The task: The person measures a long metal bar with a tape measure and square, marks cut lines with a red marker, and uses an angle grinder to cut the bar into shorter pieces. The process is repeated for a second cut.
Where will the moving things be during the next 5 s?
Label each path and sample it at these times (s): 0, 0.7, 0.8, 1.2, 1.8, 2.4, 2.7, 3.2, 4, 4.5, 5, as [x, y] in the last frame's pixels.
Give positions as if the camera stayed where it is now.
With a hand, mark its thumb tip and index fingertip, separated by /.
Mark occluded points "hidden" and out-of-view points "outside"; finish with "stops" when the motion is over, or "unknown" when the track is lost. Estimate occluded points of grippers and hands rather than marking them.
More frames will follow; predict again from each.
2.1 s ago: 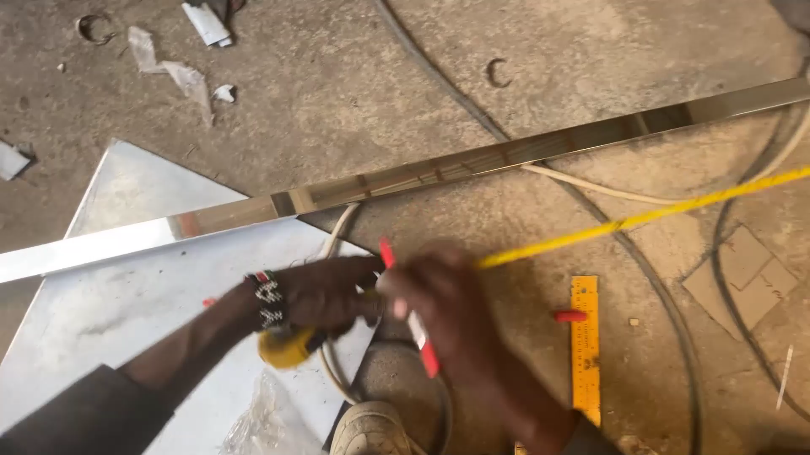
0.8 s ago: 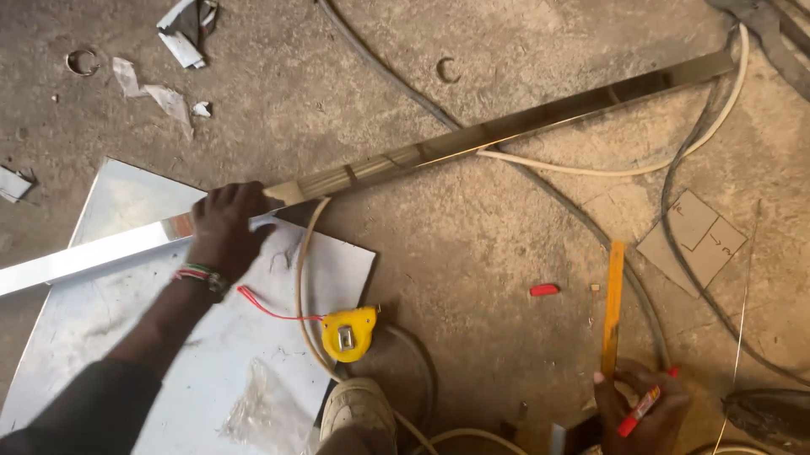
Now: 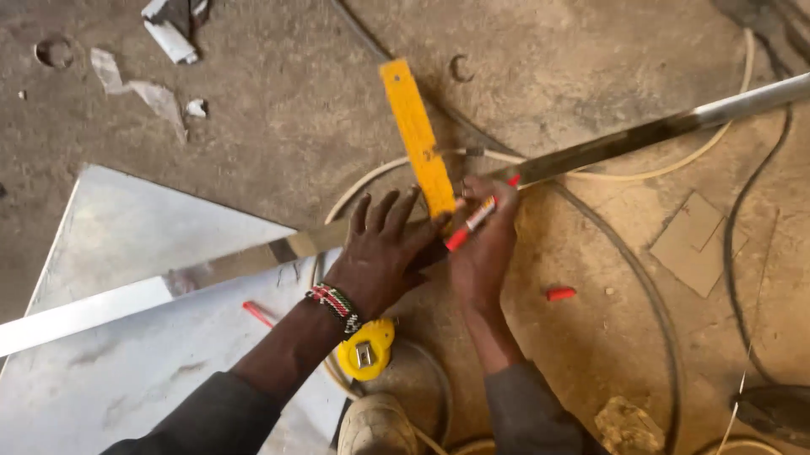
long shiny metal bar: [392, 225] [426, 205] [426, 205] [426, 205] [420, 214] [419, 215] [431, 205] [431, 205] [422, 207] [410, 213] [427, 212]
yellow try square: [423, 152] [450, 138] [449, 138] [450, 139] [451, 162] [450, 161] [452, 153] [456, 151] [449, 154] [449, 168] [449, 158]
red marker: [480, 216] [529, 202] [521, 204] [540, 233] [504, 174] [512, 171] [597, 197] [530, 197] [509, 159] [487, 166] [557, 161]
left hand: [423, 282]/[445, 219] [427, 256]/[458, 206] [428, 254]/[457, 206] [427, 254]/[458, 205] [412, 265]/[452, 224] [425, 257]/[451, 215] [426, 254]/[454, 202] [430, 253]/[457, 202] [425, 256]/[449, 206] [411, 263]/[440, 222] [407, 262]/[447, 224]
right hand: [466, 200]/[480, 183] [512, 190]/[513, 182] [503, 191]/[502, 185] [522, 225]/[518, 221] [502, 211]/[494, 194] [496, 193]/[501, 195] [589, 186]/[566, 171] [527, 202]/[523, 187] [499, 199]/[495, 167] [484, 224]/[492, 199] [517, 199]/[528, 172]

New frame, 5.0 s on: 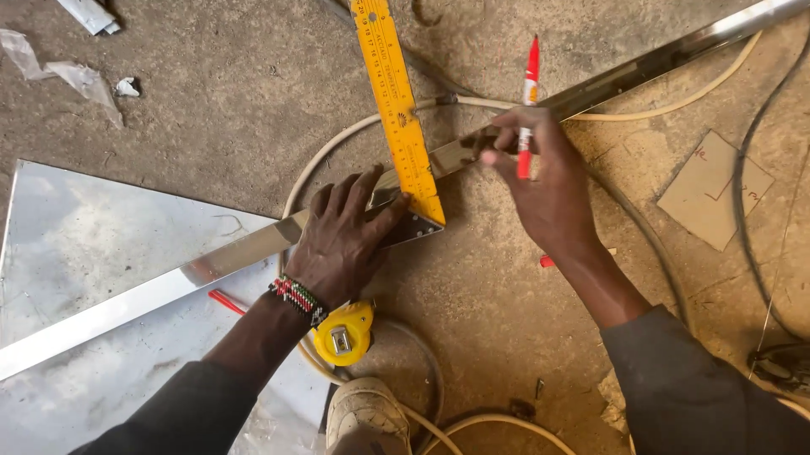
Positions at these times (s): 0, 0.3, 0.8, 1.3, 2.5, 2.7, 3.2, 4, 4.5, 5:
yellow try square: [400, 116] [388, 112] [387, 110] [385, 112] [388, 120] [389, 121] [386, 121] [293, 70] stops
red marker: [529, 107] [530, 143] [472, 177] [486, 101] [503, 137] [473, 175] [502, 199] [601, 269] [504, 320] [462, 305]
red marker cap: [547, 262] [547, 262] [547, 262] [547, 262] [547, 262] [547, 262] [547, 262] [547, 262] [485, 268] [426, 275]
left hand: [375, 241]/[414, 195] [388, 238]/[421, 182] [392, 237]/[420, 182] [392, 240]/[417, 188] [402, 242]/[415, 199] [399, 249]/[417, 199] [399, 249]/[415, 200] [423, 324]/[438, 318] [485, 323]/[491, 315] [431, 277]/[428, 263]
right hand: [486, 159]/[497, 125] [532, 141]/[512, 124] [464, 187]/[453, 166] [476, 160]/[466, 124] [497, 144]/[483, 130] [469, 187]/[454, 161] [498, 218]/[484, 205] [574, 279]/[595, 270] [476, 337]/[475, 316] [483, 342]/[465, 317]

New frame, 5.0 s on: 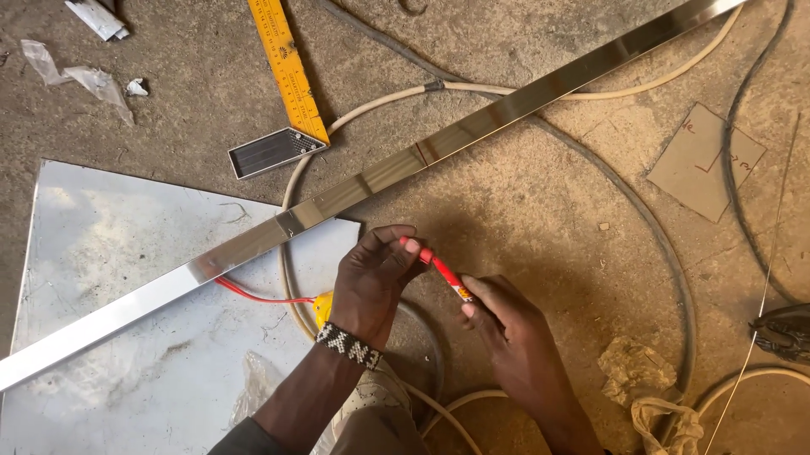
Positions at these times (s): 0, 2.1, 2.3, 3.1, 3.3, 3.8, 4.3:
long shiny metal bar: [382, 174] [378, 193] [399, 215] [358, 228] [358, 228] [358, 228] [394, 221]
red marker: [453, 281] [471, 267] stops
red marker cap: [415, 249] [453, 237] stops
angle grinder: hidden hidden hidden [600, 277] [633, 282] [648, 273] [742, 271]
left hand: [417, 248]/[415, 235] [327, 236]/[333, 230] [440, 290]/[440, 268] [539, 432]/[554, 359] [564, 431]/[590, 382] [464, 354]/[488, 276] [380, 248]/[399, 199]

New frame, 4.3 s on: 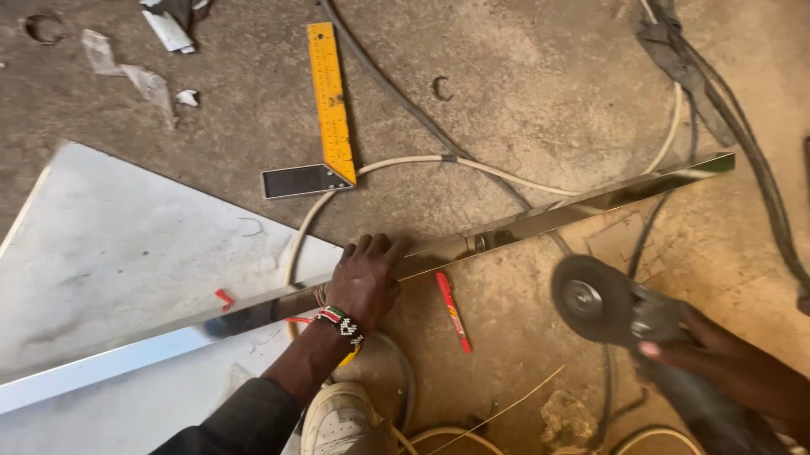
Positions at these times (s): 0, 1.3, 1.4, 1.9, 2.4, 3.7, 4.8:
angle grinder: [658, 341] [593, 313] [592, 314] [592, 310] [590, 305] [604, 311] [590, 286]
left hand: [385, 284]/[411, 246] [401, 272]/[426, 256] [400, 272]/[425, 257] [401, 272]/[425, 256] [399, 274]/[427, 256] stops
right hand: [648, 342]/[637, 301] [560, 294]/[601, 248] [559, 295]/[600, 250] [561, 291]/[601, 250] [559, 291]/[601, 249] [572, 293]/[613, 248] [559, 274]/[604, 234]

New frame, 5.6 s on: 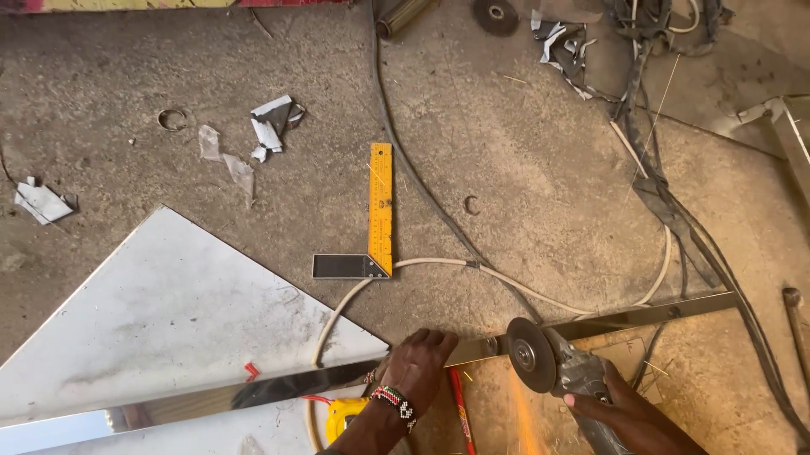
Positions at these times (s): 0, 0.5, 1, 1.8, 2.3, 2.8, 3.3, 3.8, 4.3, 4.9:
angle grinder: [589, 398] outside [651, 421] [620, 430] [608, 434] [606, 427] [594, 398] [591, 387] [597, 401] [593, 394]
right hand: [568, 388]/[606, 362] outside/[691, 438] [633, 402]/[623, 357] [596, 410]/[627, 373] [582, 415]/[616, 378] [581, 407]/[616, 374] [575, 386]/[576, 358] [570, 373]/[606, 346] [573, 394]/[591, 360] [570, 386]/[597, 353]

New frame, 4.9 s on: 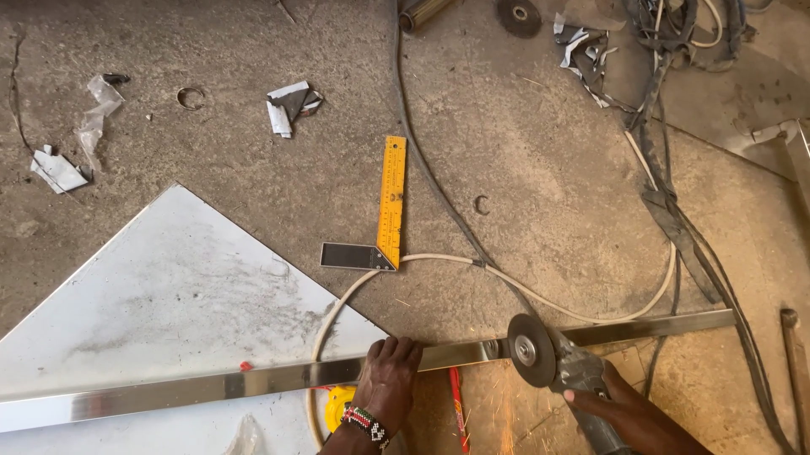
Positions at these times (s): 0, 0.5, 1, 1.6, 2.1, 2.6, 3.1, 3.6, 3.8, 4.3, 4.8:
long shiny metal bar: [423, 358] [422, 358] [421, 354] [419, 356] [420, 356] [420, 358] [417, 356] [426, 334] [422, 334] stops
angle grinder: [589, 398] [616, 423] [592, 425] [587, 393] [589, 405] [588, 410] [584, 400] [604, 408] [592, 405] [585, 398] [579, 371]
left hand: [399, 389]/[421, 351] [395, 373]/[411, 362] [390, 367]/[439, 337] [396, 363]/[437, 339] [392, 364]/[438, 339] [396, 365]/[434, 339] [397, 366]/[433, 344] [398, 352]/[433, 326] [396, 342]/[439, 314] [401, 336]/[434, 321] [401, 342]/[434, 326]
right hand: [568, 388]/[594, 358] [592, 401]/[620, 370] [572, 406]/[609, 375] [566, 377]/[606, 354] [565, 388]/[604, 363] [565, 394]/[604, 366] [563, 383]/[604, 356] [579, 388]/[615, 352] [570, 383]/[608, 348] [560, 374]/[598, 348] [557, 354]/[595, 329]

